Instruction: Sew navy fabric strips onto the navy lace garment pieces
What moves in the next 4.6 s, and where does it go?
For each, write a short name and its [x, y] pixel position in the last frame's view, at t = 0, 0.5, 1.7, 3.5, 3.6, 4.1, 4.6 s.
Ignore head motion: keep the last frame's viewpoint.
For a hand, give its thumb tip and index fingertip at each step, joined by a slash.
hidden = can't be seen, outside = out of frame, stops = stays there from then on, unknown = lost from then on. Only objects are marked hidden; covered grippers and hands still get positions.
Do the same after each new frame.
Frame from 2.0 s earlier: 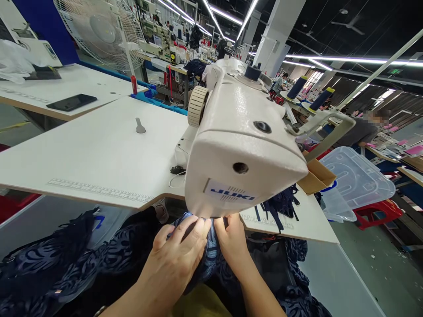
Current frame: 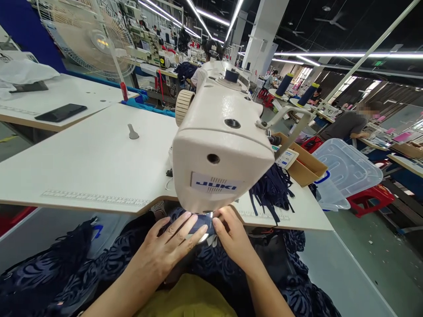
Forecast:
navy lace garment piece: [206, 248] [209, 252] [203, 250] [211, 259] [213, 259] [223, 255] [209, 264]
navy fabric strap: hidden hidden hidden [231, 232] [217, 236] [178, 240] [147, 230]
left hand: [183, 243]/[205, 231] [182, 240]/[203, 225] [183, 242]/[201, 223] [140, 254]/[114, 266] [122, 256]/[100, 271] unknown
right hand: [217, 221]/[210, 215] [212, 215]/[207, 220] [213, 212]/[208, 222] [281, 219]/[276, 222] [291, 214]/[285, 215] [290, 205]/[289, 206] [262, 211]/[261, 209]

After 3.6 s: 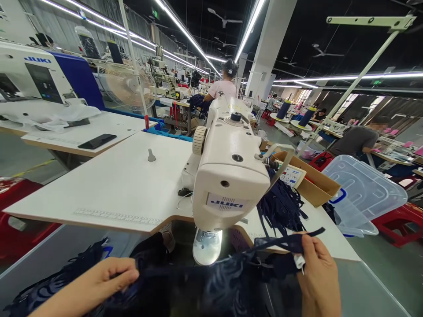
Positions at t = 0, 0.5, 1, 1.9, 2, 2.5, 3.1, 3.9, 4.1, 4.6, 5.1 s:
navy lace garment piece: [225, 284] [234, 282] [221, 286] [202, 303] [200, 299] [206, 291] [210, 296] [212, 303] [208, 299] [212, 304] [205, 292]
navy fabric strap: [228, 258] [189, 262] [164, 246] [203, 261] [201, 262] [204, 260] [212, 268] [204, 278] [206, 280] [219, 272] [235, 279]
right hand: [302, 236]/[297, 237] [300, 226]/[300, 227] [272, 232]/[271, 230] [211, 261]/[203, 254] [208, 265]/[204, 265] [213, 268]/[202, 248] [219, 267]/[215, 250] [208, 281]/[205, 287] [212, 279]/[207, 285] [212, 290]/[212, 279] [217, 289]/[220, 292]

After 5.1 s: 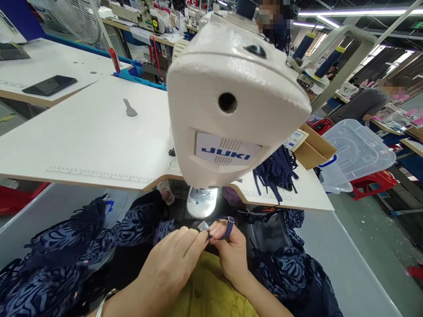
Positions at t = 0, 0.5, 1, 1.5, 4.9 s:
navy lace garment piece: [198, 240] [205, 234] [208, 219] [217, 223] [208, 230]
navy fabric strap: [228, 229] [219, 200] hidden hidden hidden
left hand: [196, 247]/[207, 235] [202, 215]/[207, 213] [197, 220]/[211, 209] [204, 214]/[214, 203] [178, 201]/[185, 206]
right hand: [210, 236]/[213, 239] [207, 210]/[208, 209] [216, 192]/[215, 189] [213, 180]/[211, 185] [231, 237]/[230, 239]

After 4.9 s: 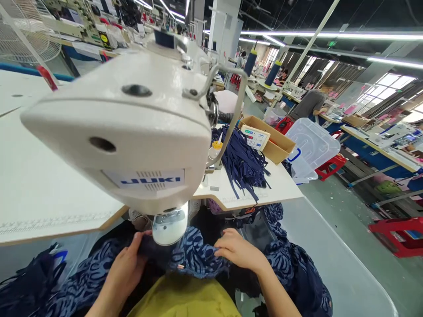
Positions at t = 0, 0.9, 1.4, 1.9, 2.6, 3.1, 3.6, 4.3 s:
navy lace garment piece: [188, 253] [174, 257] [184, 236] [182, 241] [183, 240] [179, 241] [185, 242] [164, 254]
left hand: [148, 231]/[160, 233] [161, 252]/[161, 236] [170, 246]/[180, 229] [166, 247]/[173, 228] [168, 245]/[171, 225] [167, 246]/[167, 225] [166, 244]/[168, 225] [76, 253]/[77, 240]
right hand: [214, 253]/[213, 255] [186, 241]/[188, 243] [193, 211]/[194, 204] [186, 212]/[179, 216] [187, 209]/[182, 217] [187, 209]/[179, 218] [193, 211]/[191, 211] [194, 223]/[193, 228]

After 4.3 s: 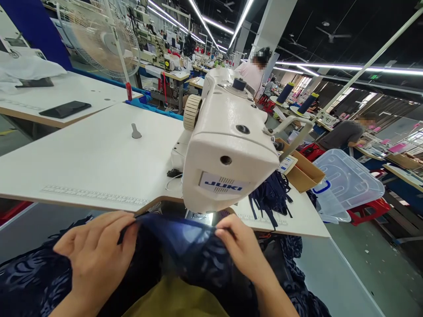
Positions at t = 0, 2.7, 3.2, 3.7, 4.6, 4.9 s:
navy lace garment piece: [192, 251] [208, 241] [202, 247] [202, 249] [204, 241] [206, 238]
navy fabric strap: hidden [238, 213] [225, 210] [223, 215] [227, 211] [230, 210]
left hand: [131, 226]/[135, 216] [196, 301]/[204, 236] [186, 247]/[203, 235] [188, 251]/[200, 237] [186, 250]/[209, 240] [188, 248]/[210, 237]
right hand: [219, 230]/[217, 234] [235, 218]/[231, 216] [221, 210]/[217, 208] [218, 220]/[218, 217] [210, 215]/[211, 221] [210, 216]/[211, 219]

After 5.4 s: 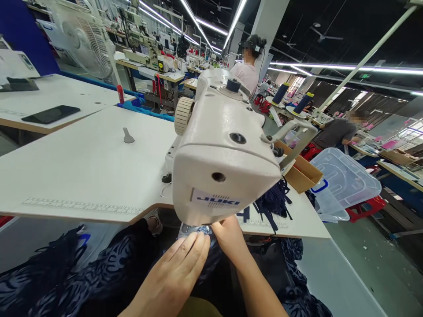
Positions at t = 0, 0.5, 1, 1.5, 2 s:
left hand: [195, 260]/[213, 243] [202, 252]/[208, 235] [204, 248]/[209, 233] [204, 249]/[206, 232] [202, 251]/[206, 234]
right hand: [210, 216]/[209, 223] [207, 213]/[200, 215] [206, 209]/[197, 201] [208, 212]/[199, 204] [206, 209]/[195, 206]

